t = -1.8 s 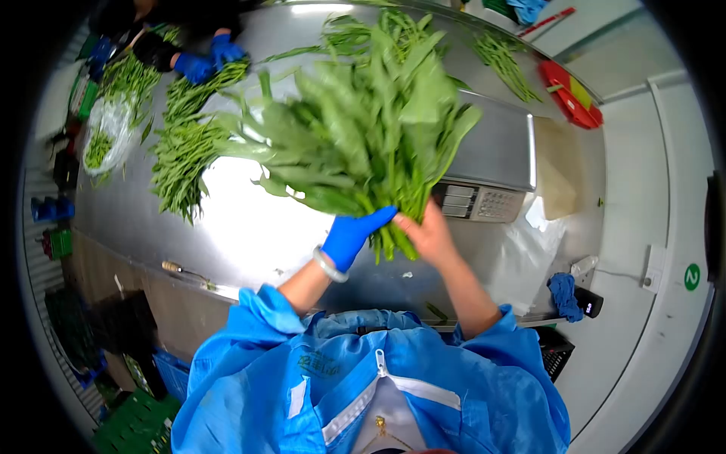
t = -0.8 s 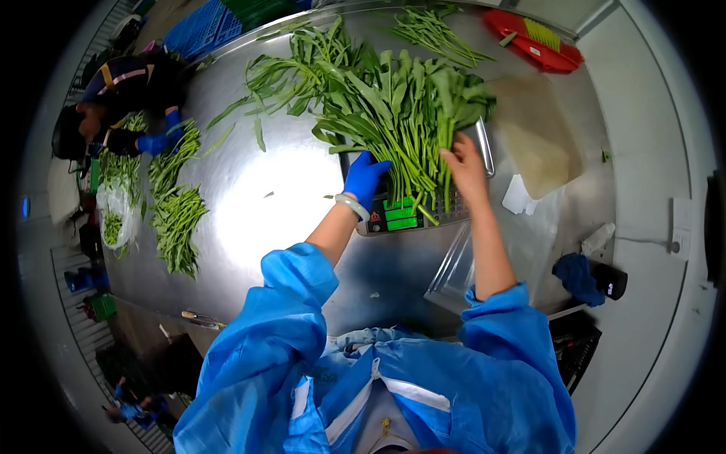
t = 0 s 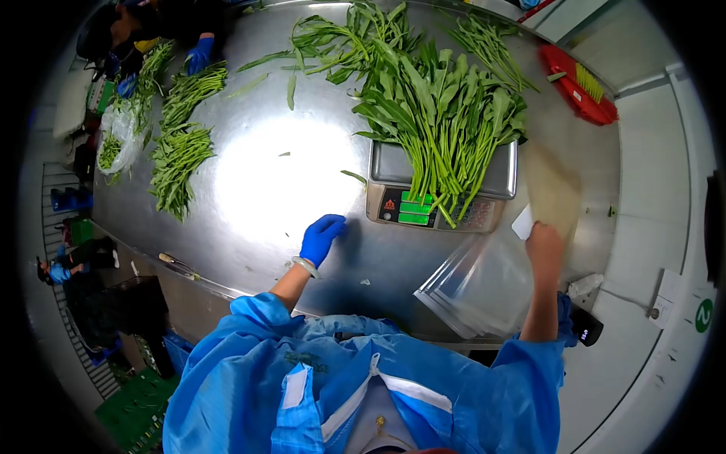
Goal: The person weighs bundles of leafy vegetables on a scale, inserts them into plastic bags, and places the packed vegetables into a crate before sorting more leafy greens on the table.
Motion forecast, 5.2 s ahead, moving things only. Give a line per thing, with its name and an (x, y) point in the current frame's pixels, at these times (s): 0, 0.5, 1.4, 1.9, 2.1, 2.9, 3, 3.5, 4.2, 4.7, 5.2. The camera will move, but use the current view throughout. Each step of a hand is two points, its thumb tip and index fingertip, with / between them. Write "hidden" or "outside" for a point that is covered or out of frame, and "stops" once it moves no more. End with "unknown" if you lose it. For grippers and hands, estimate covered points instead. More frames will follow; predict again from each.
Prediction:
bunch of leafy greens: (181, 161) (181, 161) (181, 161) (181, 161) (181, 161) (181, 161) (181, 161) (181, 161) (179, 150) (253, 199) (245, 199)
tan translucent wrapping sheet: (552, 195) (515, 237) stops
left hand: (339, 224)/(344, 220) (313, 233)/(319, 233) (296, 224)/(296, 217) (295, 224)/(297, 219) (297, 225)/(298, 219) (293, 226)/(295, 219) (293, 227)/(294, 221) (229, 198)/(231, 191) (183, 151)/(190, 146) (239, 245)/(247, 239) (249, 254)/(255, 254)
right hand: (535, 233)/(538, 231) (435, 118)/(440, 112) (447, 105)/(455, 105) (426, 11)/(438, 11) (428, 93)/(436, 91) (455, 109)/(463, 109) (433, 85)/(443, 84) (236, 86)/(237, 57) (186, 152)/(193, 140) (288, 225)/(293, 225) (271, 238)/(284, 231)

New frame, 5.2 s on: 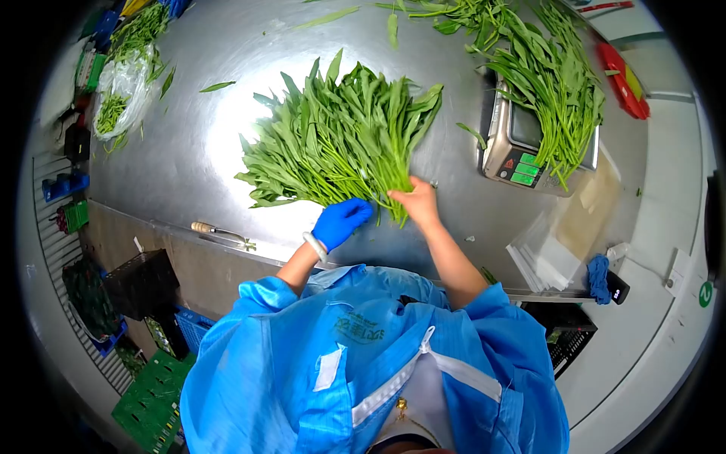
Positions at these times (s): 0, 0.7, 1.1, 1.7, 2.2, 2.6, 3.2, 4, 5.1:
bunch of leafy greens: (552, 96) (552, 96) (552, 96) (552, 96) (552, 96) (552, 96) (560, 104) (575, 116) (575, 116)
tan translucent wrapping sheet: (588, 207) (588, 207) (588, 207) (588, 207) (599, 207) (606, 232) (604, 221) stops
left hand: (368, 211)/(369, 211) (394, 202)/(401, 193) (399, 197)/(404, 191) (400, 200)/(412, 190) (449, 258)/(452, 243) (479, 242)/(481, 226) (561, 163)/(569, 153) (513, 210)/(511, 189) (430, 208)/(421, 207)
right hand: (389, 192)/(398, 183) (571, 153)/(573, 142) (576, 143)/(580, 135) (562, 257)/(581, 242) (564, 234)/(570, 222) (573, 235)/(578, 223) (596, 138)/(591, 136) (563, 195)/(565, 169) (540, 219)/(539, 206)

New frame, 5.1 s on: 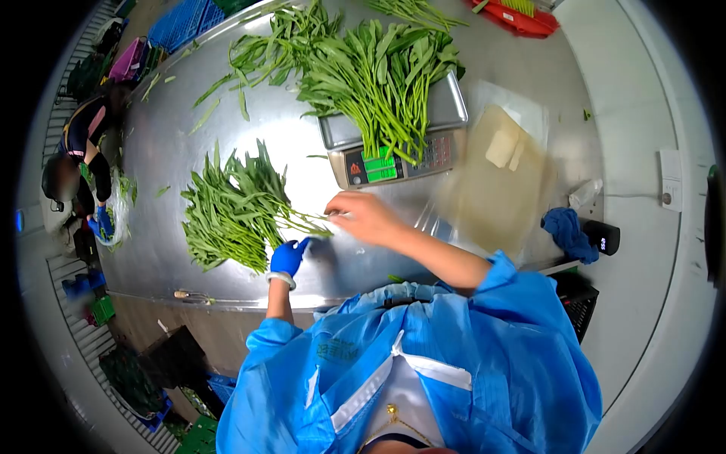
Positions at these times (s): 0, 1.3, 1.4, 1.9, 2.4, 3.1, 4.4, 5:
bunch of leafy greens: (383, 85) (512, 170) (515, 172) (508, 172) (499, 233) (509, 255) (506, 324) (505, 281)
tan translucent wrapping sheet: (497, 182) (497, 182) (497, 182) (540, 230) (505, 236) (522, 269) (523, 337) (517, 305)
clear plastic bag: hidden hidden hidden hidden hidden hidden (534, 266) (538, 250)
left hand: (301, 238)/(300, 238) (502, 196)/(489, 170) (500, 194)/(489, 169) (467, 181)/(463, 181) (465, 246)/(471, 219) (451, 255)/(460, 247) (540, 295)/(542, 293) (531, 277)/(528, 266)
right hand: (336, 216)/(331, 205) (502, 208)/(513, 202) (511, 214)/(516, 209) (548, 229)/(548, 223) (475, 246)/(482, 243) (516, 260)/(519, 224) (524, 297)/(512, 291) (537, 257)/(528, 246)

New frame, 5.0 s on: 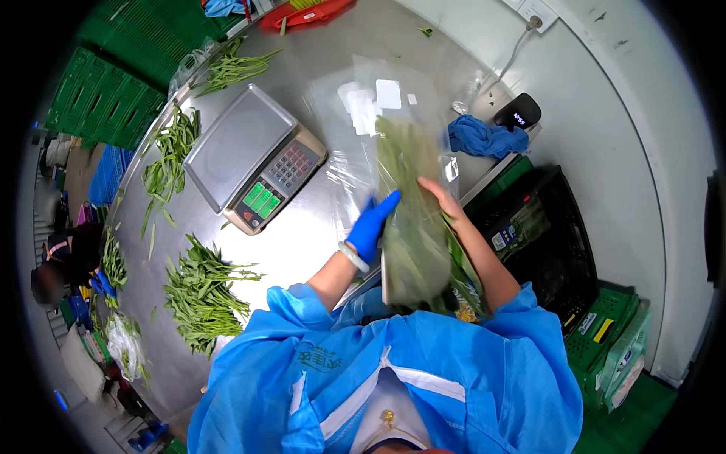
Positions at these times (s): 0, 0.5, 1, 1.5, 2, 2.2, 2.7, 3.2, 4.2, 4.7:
bunch of leafy greens: (414, 221) (367, 238) (325, 228) (317, 269) (312, 282) (300, 284) (287, 288) (295, 278) (360, 290) (354, 277)
tan translucent wrapping sheet: (414, 233) (352, 202) (382, 217) (418, 213) (342, 214) (339, 195) (627, 33) (399, 97) stops
clear plastic bag: (408, 170) (344, 191) (316, 252) (304, 298) (289, 323) (278, 330) (267, 327) (272, 326) (372, 305) (364, 291)
left hand: (397, 197)/(401, 191) (315, 233)/(341, 236) (262, 244)/(292, 268) (252, 293)/(286, 306) (268, 293)/(313, 314) (269, 294)/(315, 317) (244, 284)/(294, 308) (202, 280)/(233, 263) (367, 349)/(372, 344) (357, 347)/(353, 340)
right hand: (423, 177)/(413, 176) (408, 233)/(405, 211) (393, 211)/(393, 221) (418, 256)/(418, 258) (301, 378)/(298, 389) (282, 330)/(290, 328) unknown

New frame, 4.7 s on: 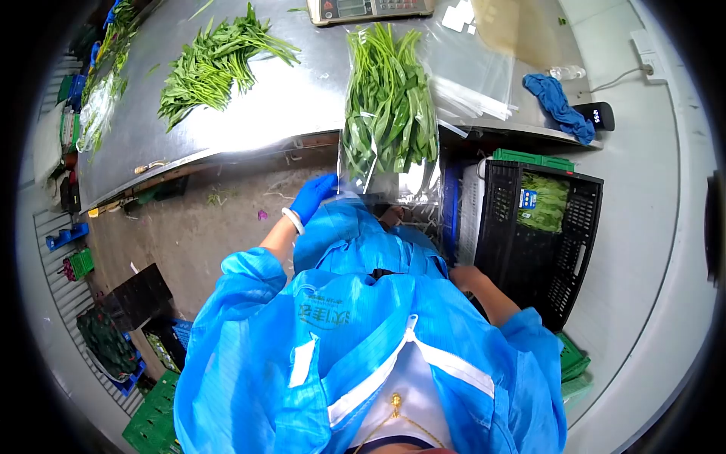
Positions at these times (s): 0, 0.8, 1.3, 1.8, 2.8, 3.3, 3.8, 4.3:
bunch of leafy greens: (389, 102) (384, 92) (380, 68) (552, 58) (538, 237) (551, 235) (574, 186) hidden
clear plastic bag: (390, 119) (384, 99) (381, 74) (550, 59) (535, 236) (550, 236) (574, 186) hidden
left hand: (332, 181)/(333, 174) (337, 127)/(335, 145) (334, 108)/(349, 113) (469, 43)/(469, 37) (494, 144)/(499, 138) (439, 132)/(439, 135) (349, 104)/(355, 107) (214, 113)/(221, 110)
right hand: (453, 267)/(450, 260) (432, 139)/(434, 151) (413, 128)/(405, 109) (593, 104)/(589, 87) (531, 249)/(525, 249) (514, 228)/(534, 224) (533, 124)/(539, 117) (269, 55)/(274, 32)

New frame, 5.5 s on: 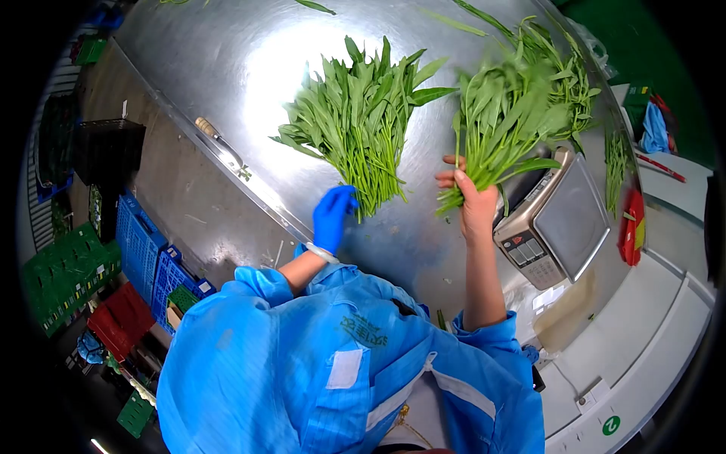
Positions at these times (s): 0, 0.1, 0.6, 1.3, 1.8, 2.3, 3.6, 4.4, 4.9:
bunch of leafy greens: (357, 125) (357, 125) (367, 132) (340, 148) (386, 156) (436, 170) (579, 215) (587, 218) (586, 218)
handful of leafy greens: (499, 131) (485, 110) (413, 128) (421, 148) (636, 219) (587, 223) hidden hidden hidden
tan translucent wrapping sheet: (567, 312) (567, 312) (567, 312) (567, 312) (567, 312) (567, 312) (578, 308) (530, 319) (530, 319)
left hand: (351, 197)/(355, 189) (339, 186)/(339, 177) (373, 173)/(373, 164) (363, 191)/(369, 181) (403, 218)/(410, 198) (464, 224)/(463, 207) (449, 282)/(451, 272) (578, 255)/(572, 220) (547, 134)/(546, 130)
right hand: (453, 171)/(448, 161) (430, 163)/(426, 153) (391, 182)/(394, 163) (410, 201)/(412, 185) (593, 257)/(597, 242) (577, 262)/(577, 258) (564, 333)/(563, 333) (560, 294)/(565, 286) (475, 266)/(479, 260)

